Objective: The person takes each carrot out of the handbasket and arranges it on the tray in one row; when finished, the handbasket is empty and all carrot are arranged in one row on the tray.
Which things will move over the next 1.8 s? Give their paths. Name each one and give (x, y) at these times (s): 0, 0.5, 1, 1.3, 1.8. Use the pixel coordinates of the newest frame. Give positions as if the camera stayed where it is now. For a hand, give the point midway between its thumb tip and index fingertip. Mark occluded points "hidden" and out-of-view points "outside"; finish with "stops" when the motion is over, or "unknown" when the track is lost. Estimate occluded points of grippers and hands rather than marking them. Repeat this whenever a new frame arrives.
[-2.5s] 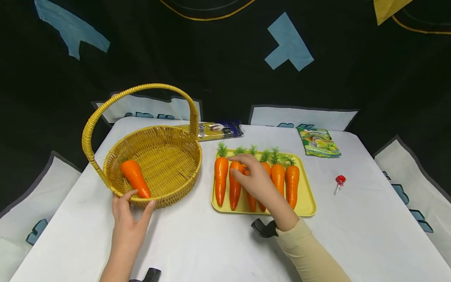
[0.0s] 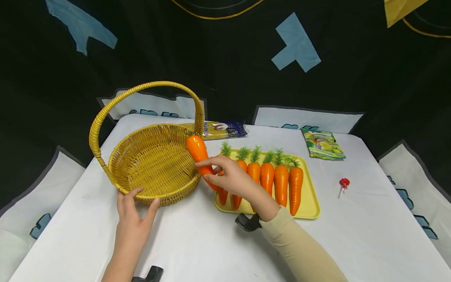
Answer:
orange toy carrot: (202, 159) (263, 168) (311, 181) (311, 187) (309, 186)
right hand: (196, 170) (255, 174) (300, 183) stops

